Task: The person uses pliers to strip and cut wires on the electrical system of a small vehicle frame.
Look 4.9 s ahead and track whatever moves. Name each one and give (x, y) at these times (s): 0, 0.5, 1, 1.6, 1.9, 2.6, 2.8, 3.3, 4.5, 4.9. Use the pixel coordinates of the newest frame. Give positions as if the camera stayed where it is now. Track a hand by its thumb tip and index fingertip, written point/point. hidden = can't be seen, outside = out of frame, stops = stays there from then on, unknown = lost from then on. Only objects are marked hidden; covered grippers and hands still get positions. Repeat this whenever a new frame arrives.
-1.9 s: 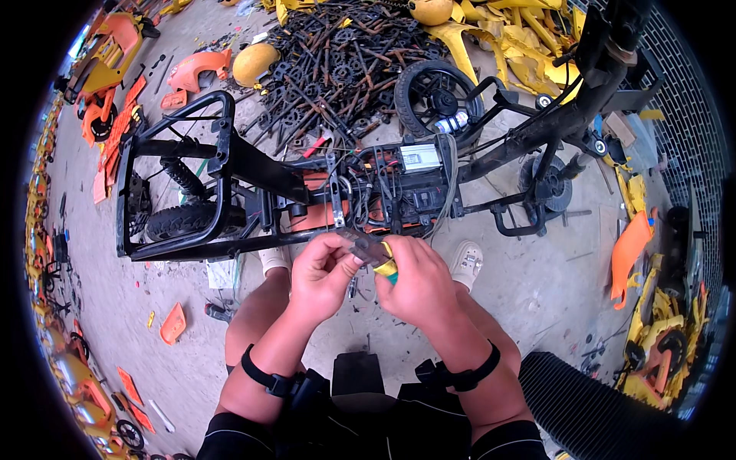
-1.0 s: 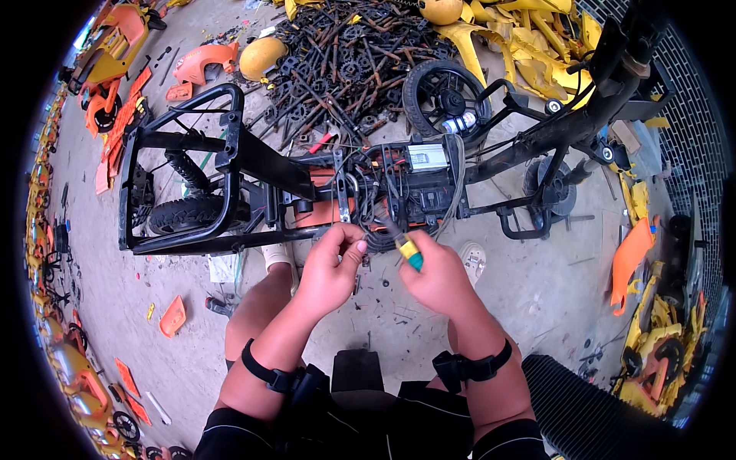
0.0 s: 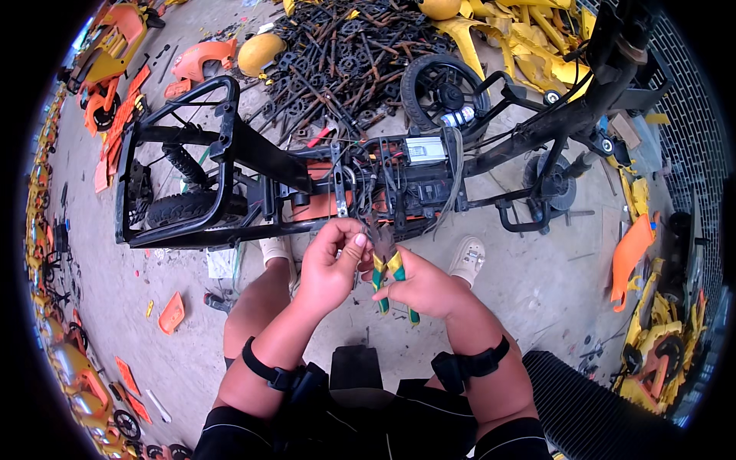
green and yellow pliers: (388, 262) (388, 248) (391, 241) (391, 244) (391, 245) (391, 248) (391, 248) (391, 251) (389, 248) (424, 238)
left hand: (360, 237)/(364, 234) (366, 239)/(362, 232) (374, 247)/(363, 238) (373, 255)/(365, 242) (375, 256)/(365, 244) (373, 259)/(363, 249) (375, 259)/(364, 247) (376, 261)/(366, 250) (363, 245)/(357, 247) (360, 241)/(359, 245)
right hand: (377, 296)/(365, 256) (380, 275)/(376, 241) (396, 263)/(393, 220) (400, 262)/(392, 224) (398, 263)/(390, 225) (400, 263)/(390, 225) (399, 263)/(391, 225) (389, 258)/(390, 228) (377, 252)/(388, 241) (399, 240)/(408, 239)

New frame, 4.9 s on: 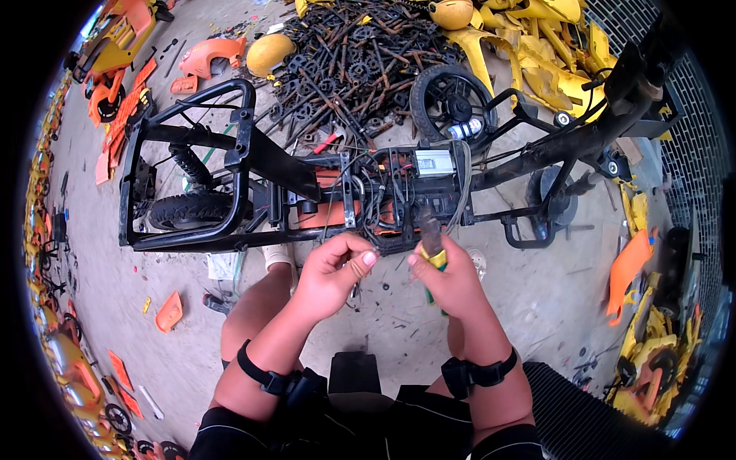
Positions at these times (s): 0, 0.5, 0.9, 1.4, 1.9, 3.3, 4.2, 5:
green and yellow pliers: (435, 254) (386, 290) (381, 288) (385, 286) (374, 267) (404, 239) (394, 255) (394, 251)
thin dark electrical wire: (377, 248) (374, 229) (375, 228) (379, 239) (360, 222) (375, 236) (374, 233) (370, 232)
left hand: (373, 256)/(371, 259) (368, 233)/(372, 237) (367, 228)/(376, 239) (382, 250)/(385, 245) (354, 231)/(352, 209) (362, 238)/(367, 227) (365, 241)/(372, 231) (370, 246)/(360, 228)
right hand: (411, 255)/(419, 254) (380, 314)/(362, 296) (372, 312)/(358, 294) (378, 307)/(362, 289) (382, 311)/(354, 272) (396, 283)/(393, 238) (406, 283)/(406, 230) (410, 280)/(407, 234)

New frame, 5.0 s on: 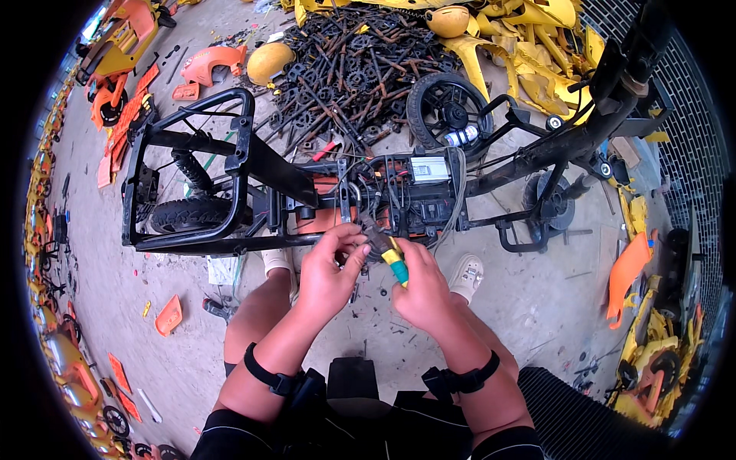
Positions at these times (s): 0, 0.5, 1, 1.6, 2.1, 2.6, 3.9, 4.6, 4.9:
green and yellow pliers: (389, 254) (420, 234) (395, 244) (382, 256) (380, 257) (373, 270) (364, 271) (364, 270) (370, 268)
left hand: (364, 249)/(355, 231) (364, 249)/(365, 245) (366, 245)/(365, 246) (364, 248)/(360, 247) (362, 249)/(357, 238) (367, 265)/(362, 233) (359, 243)/(356, 241) stops
right hand: (404, 283)/(401, 238) (415, 268)/(425, 231) (403, 280)/(403, 236) (399, 287)/(394, 246) (386, 288)/(390, 251) (379, 291)/(379, 253) (367, 289)/(376, 273) (374, 289)/(379, 266) (386, 287)/(384, 265)

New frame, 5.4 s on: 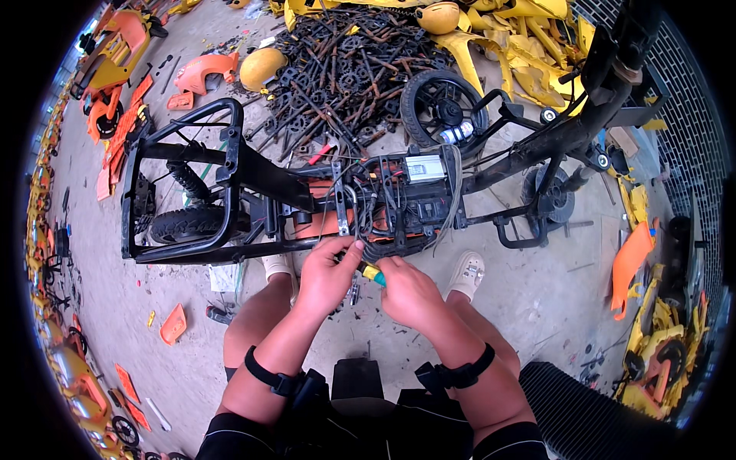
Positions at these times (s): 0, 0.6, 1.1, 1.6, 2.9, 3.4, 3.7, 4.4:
green and yellow pliers: (369, 270) (372, 272) (371, 274) (371, 271) (379, 257) (438, 203) (483, 213) (370, 269)
thin dark electrical wire: (360, 238) (363, 238) (364, 239) (362, 238) (362, 235) (341, 212) (311, 201) (308, 192)
left hand: (360, 248)/(356, 246) (364, 250)/(361, 247) (366, 250)/(362, 249) (364, 247)/(361, 245) (362, 242)/(363, 239) (341, 220)/(355, 225) (316, 209)/(332, 205) (305, 194)/(320, 190)
right hand: (390, 289)/(384, 271) (392, 291)/(382, 270) (392, 294)/(377, 267) (392, 292)/(383, 264) (394, 282)/(393, 263) (438, 225)/(438, 196) (479, 230)/(466, 188) (360, 288)/(359, 268)

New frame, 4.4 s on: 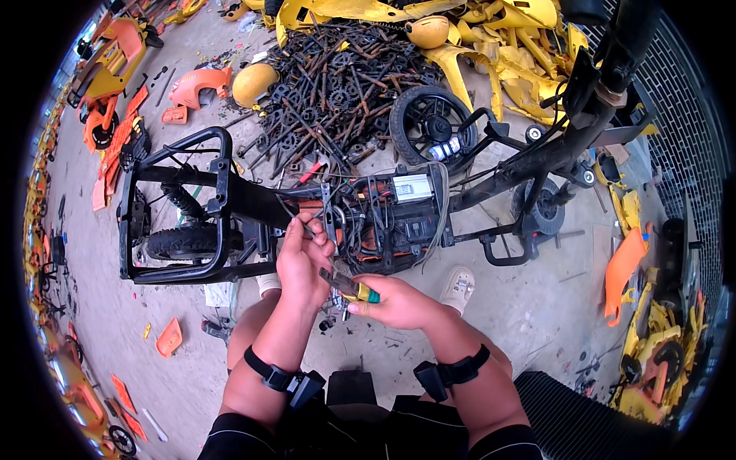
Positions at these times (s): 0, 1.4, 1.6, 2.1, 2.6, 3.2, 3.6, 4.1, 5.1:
green and yellow pliers: (358, 290) (368, 275) (364, 281) (350, 279) (372, 261) (379, 259) (377, 258) (377, 258) (372, 261)
thin dark electrical wire: (297, 217) (356, 240) (351, 245) (330, 246) (319, 237) (351, 260) (349, 259) (348, 255) (345, 253)
left hand: (294, 220)/(309, 216) (351, 246)/(366, 252) (343, 250)/(358, 256) (324, 255)/(341, 256) (322, 244)/(336, 243) (343, 257)/(348, 253) (339, 258)/(349, 257) (342, 260)/(351, 258) (334, 249)/(349, 270)
right hand: (348, 309)/(347, 289) (355, 276)/(352, 266) (352, 283)/(346, 274) (340, 311)/(337, 303) (365, 297)/(352, 279) (371, 293)/(357, 279) (371, 294)/(359, 282) stops

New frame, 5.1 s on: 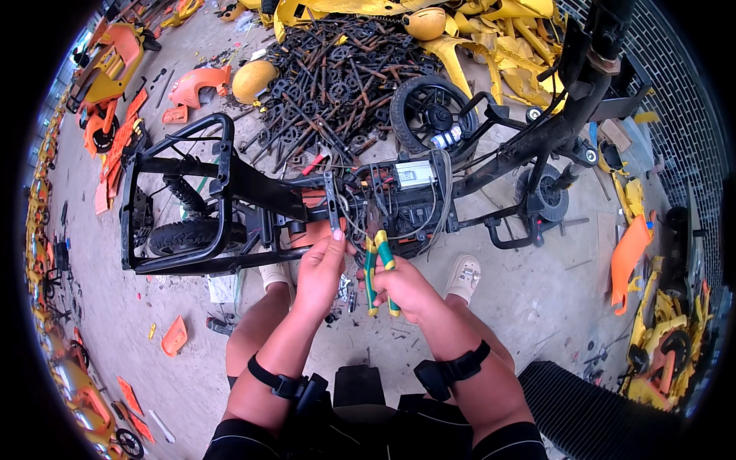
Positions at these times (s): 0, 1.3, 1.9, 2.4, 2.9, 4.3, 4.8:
left hand: (337, 232)/(353, 254) (348, 246)/(355, 248) (350, 241)/(359, 244) (350, 241)/(355, 248) (350, 241)/(356, 255) (355, 231)/(354, 251) (335, 230)/(352, 248)

